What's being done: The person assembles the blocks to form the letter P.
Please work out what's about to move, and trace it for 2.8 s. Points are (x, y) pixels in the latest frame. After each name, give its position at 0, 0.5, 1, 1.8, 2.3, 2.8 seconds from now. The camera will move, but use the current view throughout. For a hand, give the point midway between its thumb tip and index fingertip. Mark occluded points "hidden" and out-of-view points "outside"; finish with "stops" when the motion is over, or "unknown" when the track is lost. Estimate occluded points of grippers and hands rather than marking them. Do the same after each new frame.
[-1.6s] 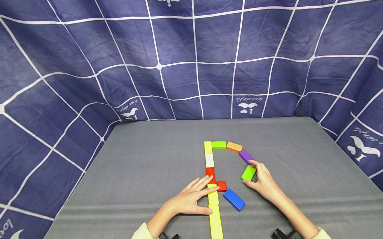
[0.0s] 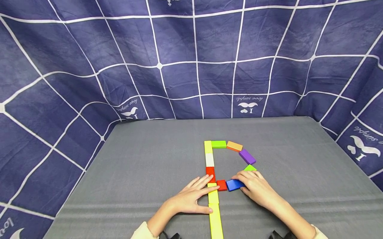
right hand: (236, 186) (236, 182) (247, 176) stops

